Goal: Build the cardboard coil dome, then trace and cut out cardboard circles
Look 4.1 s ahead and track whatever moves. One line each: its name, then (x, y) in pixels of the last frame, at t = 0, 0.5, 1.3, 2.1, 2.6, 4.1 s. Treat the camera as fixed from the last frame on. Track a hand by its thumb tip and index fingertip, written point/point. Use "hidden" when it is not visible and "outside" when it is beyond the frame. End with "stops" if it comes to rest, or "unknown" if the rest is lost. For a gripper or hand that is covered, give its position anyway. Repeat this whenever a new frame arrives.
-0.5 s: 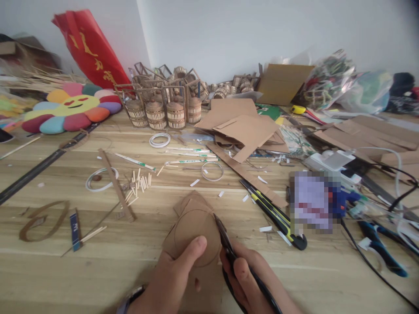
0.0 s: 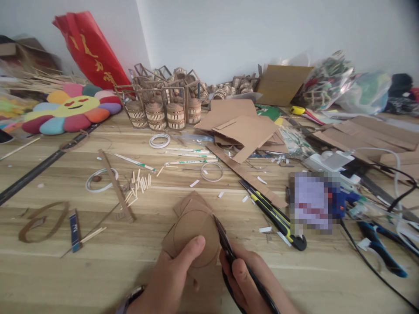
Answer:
left hand: (204, 233)/(201, 225) (204, 232)/(200, 223) (195, 227)/(197, 224) (202, 230)/(205, 227) (204, 232)/(206, 229) (198, 228)/(205, 227)

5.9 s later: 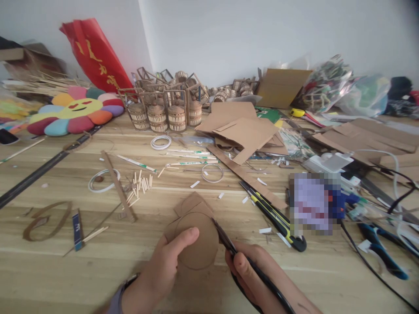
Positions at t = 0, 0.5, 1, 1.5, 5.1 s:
cardboard piece with traced circle: hidden (192, 234) (193, 239) stops
right hand: (232, 259)/(235, 281) (223, 264)/(231, 275) (227, 272)/(229, 275) (230, 266)/(228, 276) unknown

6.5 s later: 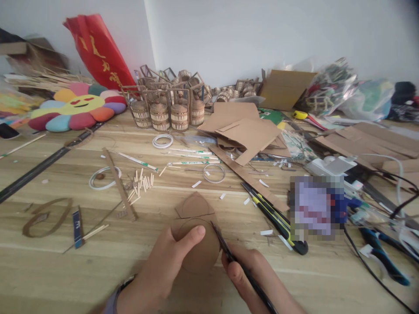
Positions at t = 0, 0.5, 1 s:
cardboard piece with traced circle: (197, 245) (195, 244) (171, 222)
black scissors: (236, 264) (237, 266) (219, 242)
left hand: (202, 224)/(201, 214) (201, 224)/(199, 216) (170, 207)/(173, 202)
right hand: (226, 267)/(232, 282) (227, 268)/(232, 280) (228, 253)/(218, 230)

